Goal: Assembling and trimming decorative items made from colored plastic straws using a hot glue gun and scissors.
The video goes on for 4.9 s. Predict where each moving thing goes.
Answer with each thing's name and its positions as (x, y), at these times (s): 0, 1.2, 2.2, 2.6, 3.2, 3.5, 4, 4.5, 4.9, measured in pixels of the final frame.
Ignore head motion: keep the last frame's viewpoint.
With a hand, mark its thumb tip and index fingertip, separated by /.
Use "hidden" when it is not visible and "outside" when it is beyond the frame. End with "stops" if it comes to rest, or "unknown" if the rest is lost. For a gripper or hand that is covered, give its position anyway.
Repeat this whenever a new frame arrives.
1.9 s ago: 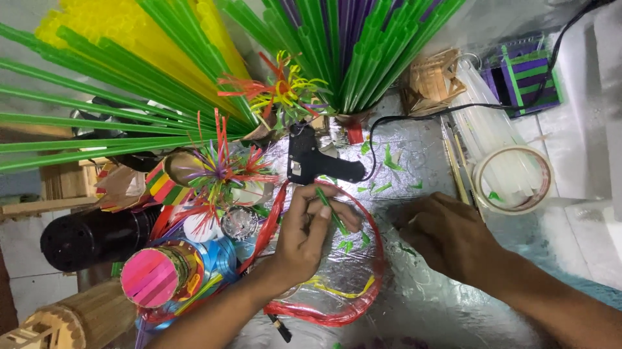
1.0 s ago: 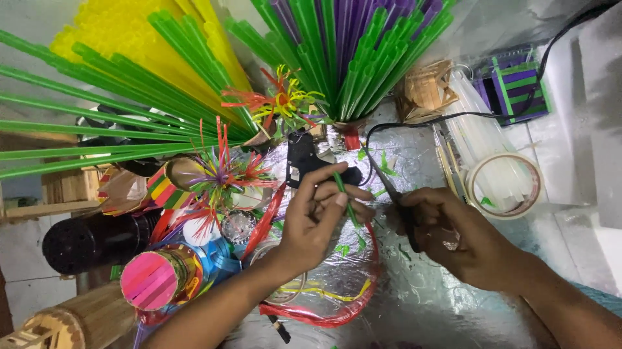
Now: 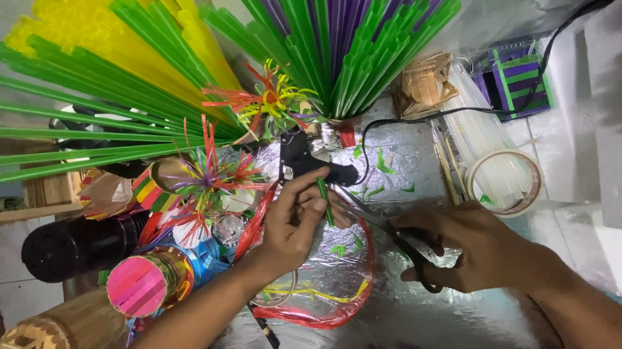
black-handled scissors: (394, 234) (389, 234) (388, 233) (388, 234) (381, 247) (377, 251) (380, 247) (406, 241) (387, 254)
short green straw piece: (326, 202) (345, 200) (352, 199) (350, 199) (344, 210) (350, 227) (351, 231) (320, 199) (318, 198)
left hand: (321, 203)/(325, 171) (338, 215)/(334, 173) (336, 213)/(338, 177) (338, 214)/(343, 181) (342, 217)/(353, 204) (345, 224)/(354, 219) (342, 224)/(354, 220) (317, 203)/(329, 192) (316, 198)/(323, 193)
right hand: (405, 281)/(399, 225) (399, 274)/(391, 224) (401, 275)/(391, 222) (401, 274)/(388, 224) (399, 262)/(380, 232) (394, 272)/(372, 234) (400, 258)/(374, 232) (408, 285)/(394, 215) (413, 309)/(374, 247)

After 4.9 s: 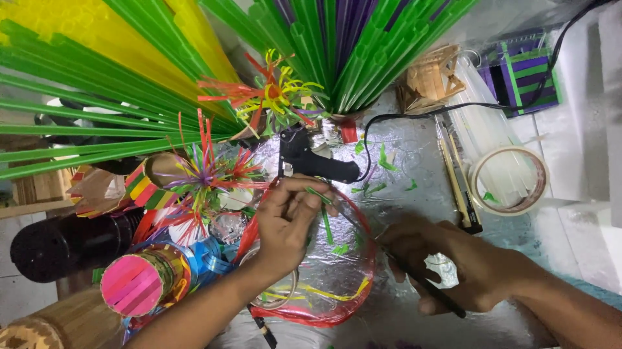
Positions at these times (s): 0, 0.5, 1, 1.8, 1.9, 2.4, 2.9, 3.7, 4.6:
black-handled scissors: (391, 255) (385, 254) (383, 252) (382, 252) (382, 253) (376, 260) (395, 234) (390, 247) (387, 246)
short green straw piece: (319, 196) (330, 201) (328, 202) (333, 207) (333, 207) (337, 210) (357, 227) (369, 237) (374, 240)
left hand: (317, 196)/(325, 191) (336, 208)/(336, 212) (334, 209)/(331, 215) (341, 216)/(341, 220) (341, 216)/(343, 217) (343, 216)/(347, 210) (360, 227)/(361, 223) (375, 243)/(374, 234) (373, 247)/(370, 245)
right hand: (417, 312)/(376, 246) (412, 305)/(372, 240) (408, 305)/(371, 239) (405, 306)/(370, 239) (403, 304)/(371, 238) (401, 284)/(381, 263) (400, 238)/(387, 237) (378, 255)/(371, 232) (377, 258)/(381, 247)

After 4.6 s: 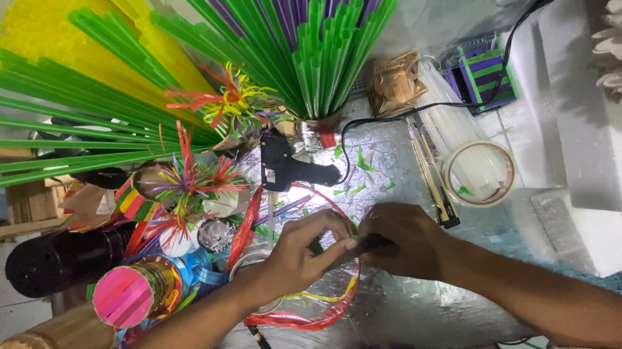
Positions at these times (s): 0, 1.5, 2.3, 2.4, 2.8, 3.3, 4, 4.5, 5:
black-handled scissors: (367, 242) (365, 223) stops
short green straw piece: (354, 237) (341, 216) (339, 217) (339, 216) (341, 211) (341, 215) (336, 216) (336, 210) (337, 218)
left hand: (351, 242)/(348, 240) (333, 223)/(329, 192) (333, 221)/(330, 213) (333, 220)/(331, 211) (332, 217)/(336, 206) (337, 223)/(332, 210) (333, 223)/(326, 225) (332, 215)/(336, 206) (333, 221)/(333, 220)
right hand: (359, 254)/(362, 244) (363, 227)/(347, 221) (365, 227)/(349, 216) (365, 227)/(347, 218) (368, 229)/(351, 214) (367, 229)/(344, 214) (374, 228)/(339, 214) (363, 230)/(337, 205) (373, 236)/(341, 214)

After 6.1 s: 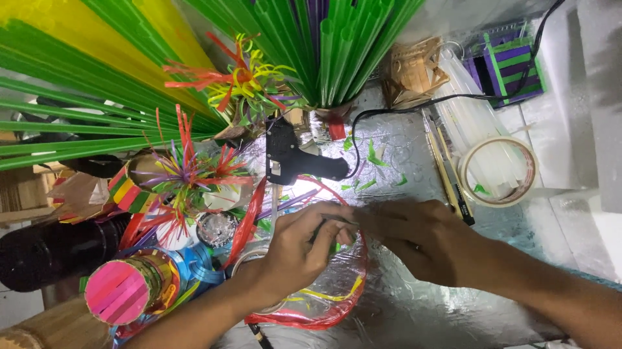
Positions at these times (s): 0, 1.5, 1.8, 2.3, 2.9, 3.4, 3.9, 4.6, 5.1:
black-handled scissors: (374, 231) (374, 220) (373, 226) (406, 192) (379, 229) (375, 228) (373, 232) (374, 231) (374, 238)
short green straw piece: (347, 223) (344, 218) (348, 218) (378, 264) (353, 223) (345, 221) (343, 225) (344, 223) (350, 234)
yellow and black utility knife: (449, 170) (449, 170) (449, 170) (440, 151) (453, 172) stops
left hand: (338, 221)/(350, 214) (346, 225)/(348, 232) (346, 226)/(346, 235) (342, 256)/(346, 272) (345, 227)/(354, 222) (348, 225)/(349, 232) (342, 226)/(342, 238) (347, 234)/(342, 246) (349, 236)/(355, 237)
right hand: (379, 232)/(349, 216) (382, 229)/(350, 208) (376, 235)/(348, 203) (379, 191)/(389, 209) (378, 239)/(349, 209) (376, 228)/(347, 212) (369, 239)/(341, 213) (371, 236)/(346, 205) (375, 240)/(347, 220)

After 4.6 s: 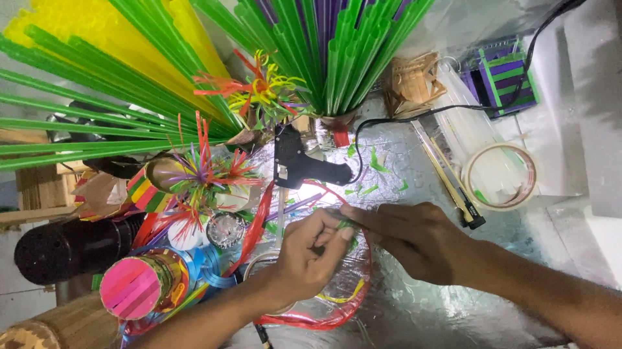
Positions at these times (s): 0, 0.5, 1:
left hand: (349, 235)/(345, 246) (351, 237)/(357, 238) (351, 238)/(344, 249)
right hand: (371, 237)/(348, 207) (376, 241)/(349, 222) (369, 241)/(349, 211)

